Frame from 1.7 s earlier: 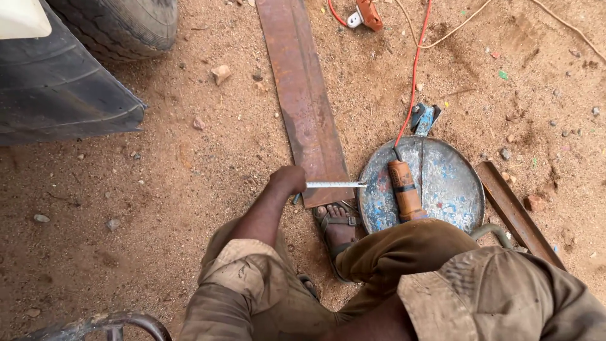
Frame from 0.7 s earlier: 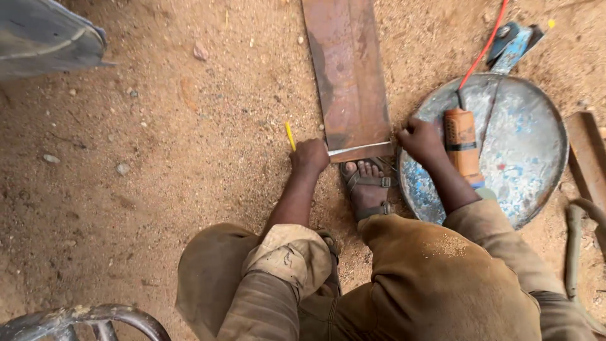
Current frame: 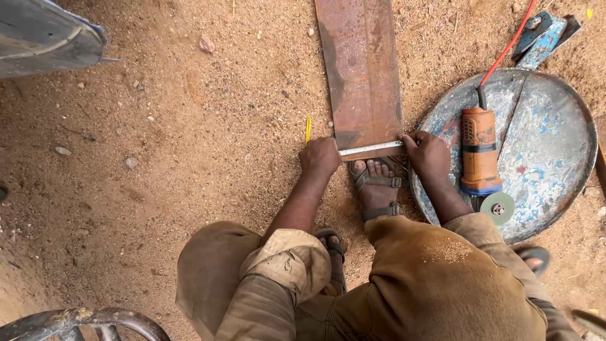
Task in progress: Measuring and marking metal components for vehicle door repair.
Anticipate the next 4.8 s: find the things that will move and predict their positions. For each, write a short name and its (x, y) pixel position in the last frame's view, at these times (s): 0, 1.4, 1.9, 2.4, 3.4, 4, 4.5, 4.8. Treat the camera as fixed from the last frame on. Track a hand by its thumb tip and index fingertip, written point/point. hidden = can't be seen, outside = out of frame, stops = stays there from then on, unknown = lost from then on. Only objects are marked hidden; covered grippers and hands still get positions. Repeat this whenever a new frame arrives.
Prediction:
yellow tape measure: (360, 150) (362, 148) (358, 149) (358, 150) (359, 148) (357, 136) (358, 126) (374, 155)
long rusty metal plate: (361, 71) (361, 71) (361, 71) (361, 71) (361, 71) (361, 71) (398, 72) (404, 51)
white chalk stick: hidden (408, 148) (391, 154) (390, 154) (386, 156) (422, 144) (427, 141) (436, 165)
left hand: (335, 158)/(331, 156) (331, 155)/(330, 150) (329, 155)/(331, 148) (330, 155)/(330, 150) (329, 154)/(331, 150) (333, 147)/(331, 146) (350, 135)/(346, 136) (361, 161)/(358, 162)
right hand: (401, 136)/(408, 139) (406, 149)/(415, 148) (386, 156)/(393, 149) (385, 157)/(395, 154) (385, 155)/(394, 154) (425, 142)/(419, 142) (414, 136)/(423, 146) (424, 159)/(433, 172)

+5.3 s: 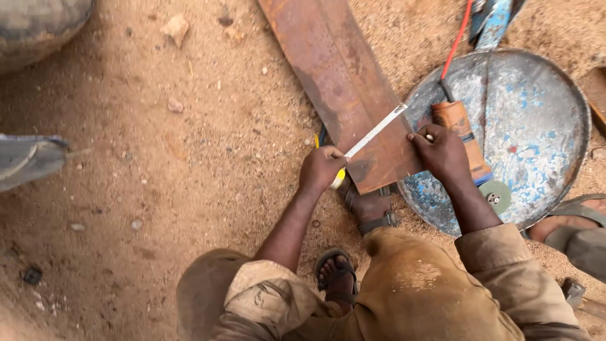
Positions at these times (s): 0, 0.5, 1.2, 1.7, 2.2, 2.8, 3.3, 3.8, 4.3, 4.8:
yellow tape measure: (358, 147) (374, 154) (401, 137) (404, 117) (353, 16) outside outside outside (314, 44) (316, 80)
long rusty metal plate: (336, 81) (334, 32) (287, 5) stops
white chalk stick: (428, 137) (451, 153) (446, 172) (437, 168) (408, 92) (327, 10) (339, 34) (337, 30) (324, 43) (396, 131)
left hand: (348, 159)/(343, 161) (350, 161)/(345, 162) (382, 115)/(379, 110) (391, 88)/(389, 84) outside outside outside outside outside (254, 20)/(252, 28)
right hand: (412, 136)/(419, 139) (442, 153)/(440, 136) (436, 162)/(434, 159) (424, 158)/(423, 160) (399, 82)/(396, 59) (324, 13)/(331, 10) (337, 33)/(346, 36) (334, 29)/(344, 31) (322, 45)/(330, 47) (395, 133)/(388, 129)

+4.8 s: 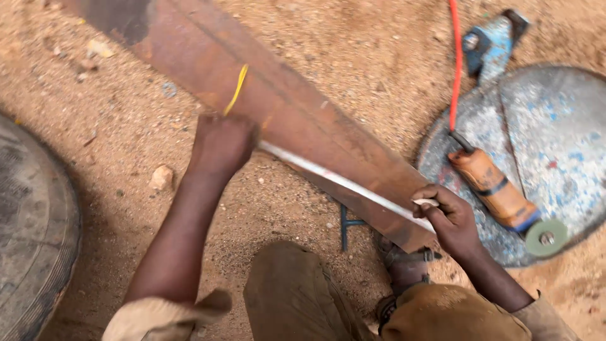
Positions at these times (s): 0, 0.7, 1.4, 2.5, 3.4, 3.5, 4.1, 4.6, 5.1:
yellow tape measure: (327, 173) (305, 161) (264, 164) (289, 135) (291, 134) (292, 135) (290, 131) (272, 214) (236, 243)
white chalk stick: (425, 202) (504, 183) hidden (335, 99) (309, 122) (311, 122) (356, 161) (417, 204) (451, 240)
left hand: (246, 134)/(247, 138) (263, 188)/(269, 195) (230, 211)/(233, 212) (270, 164)/(269, 160) (272, 165)/(269, 160) (273, 165)/(270, 160) (272, 163)/(270, 159) (261, 183)/(253, 169) (237, 229)/(226, 220)
right hand: (425, 204)/(416, 200) (506, 180)/(494, 195) (315, 92)/(317, 83) (335, 101)/(327, 85) (306, 125)/(310, 118) (307, 125)/(312, 119) (352, 167)/(359, 159) (418, 209)/(409, 196) (431, 244)/(445, 236)

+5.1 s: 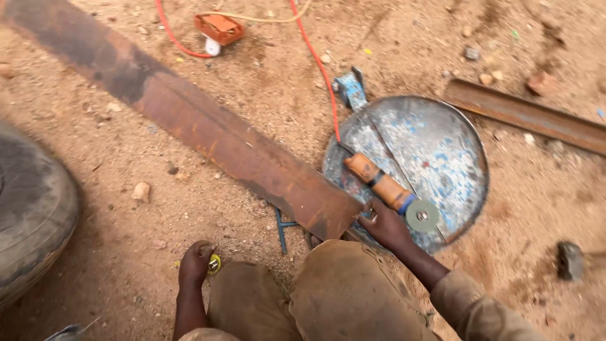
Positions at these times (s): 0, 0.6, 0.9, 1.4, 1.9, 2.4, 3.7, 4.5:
yellow tape measure: (214, 264) (236, 259) (269, 278) (311, 245) (256, 169) (250, 175) (254, 175) (304, 220)
white chalk stick: (371, 215) (363, 203) hidden hidden hidden (276, 146) (283, 164) (328, 206)
left hand: (215, 248)/(207, 244) (239, 233)/(245, 232) (289, 244)/(291, 258) (315, 211)/(321, 226) (247, 199)/(249, 201) (240, 204)/(236, 198) (240, 205)/(239, 202) (290, 245)/(290, 243)
right hand: (356, 219)/(368, 215) (351, 202)/(362, 206) (351, 207)/(355, 211) (315, 227)/(316, 231) (272, 130)/(280, 135) (275, 149)/(272, 145) (282, 165)/(285, 163) (326, 211)/(330, 204)

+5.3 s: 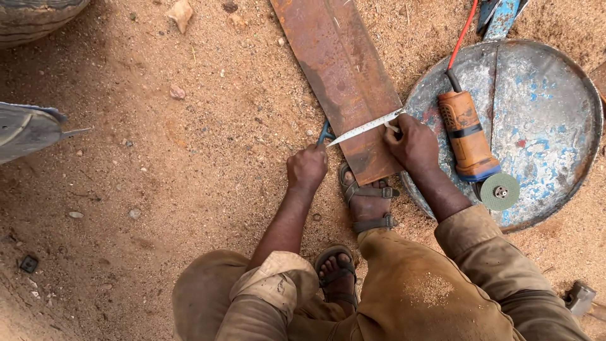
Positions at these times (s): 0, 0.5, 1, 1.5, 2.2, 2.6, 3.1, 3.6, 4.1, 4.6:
yellow tape measure: (358, 131) (358, 131) (364, 134) (372, 159) (378, 158) (358, 163) (303, 166) (272, 178) stops
white chalk stick: (392, 128) (387, 127) (399, 152) (411, 176) (408, 157) (401, 169) (393, 185) (428, 166) (429, 161) (338, 169)
blue T-handle wrench: (326, 134) (326, 134) (326, 134) (326, 134) (326, 134) (326, 134) (326, 134) (327, 141) (296, 123) (270, 104)
left hand: (322, 154)/(319, 151) (323, 153)/(319, 152) (328, 156)/(326, 159) (342, 179)/(341, 176) (340, 179)/(336, 181) (348, 171)/(346, 172) (304, 142)/(296, 135) (325, 172)/(318, 157) (278, 149)/(271, 147) (229, 133)/(227, 119)
right hand: (388, 130)/(396, 126) (387, 129)/(393, 129) (391, 212)/(400, 206) (408, 181)/(412, 179) (404, 159)/(413, 156) (396, 199)/(402, 191) (398, 191)/(392, 180) (412, 161)/(420, 170) (420, 155)/(426, 160) (323, 177)/(323, 162)

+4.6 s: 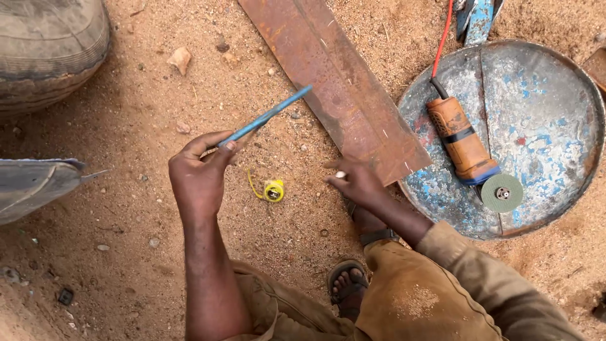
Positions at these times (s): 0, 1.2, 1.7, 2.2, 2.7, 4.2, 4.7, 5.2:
white chalk stick: (340, 174) (426, 188) (427, 188) (426, 188) (424, 190) (421, 191) (419, 187) (394, 139)
blue T-handle wrench: (265, 117) (370, 118) (375, 117) (372, 119) (370, 120) (366, 122) (365, 121) (369, 119)
left hand: (230, 145)/(227, 133) (347, 123)/(339, 111) (392, 153)/(362, 105) (393, 149)/(356, 105) (388, 142)/(350, 107) (384, 144)/(347, 110) (383, 143)/(347, 111) (378, 139)/(345, 114)
right hand: (326, 182)/(325, 169) (409, 183)/(421, 184) (408, 182)/(419, 187) (407, 184)/(417, 188) (406, 186)/(417, 188) (404, 187)/(414, 189) (404, 185)/(414, 186) (394, 142)/(396, 137)

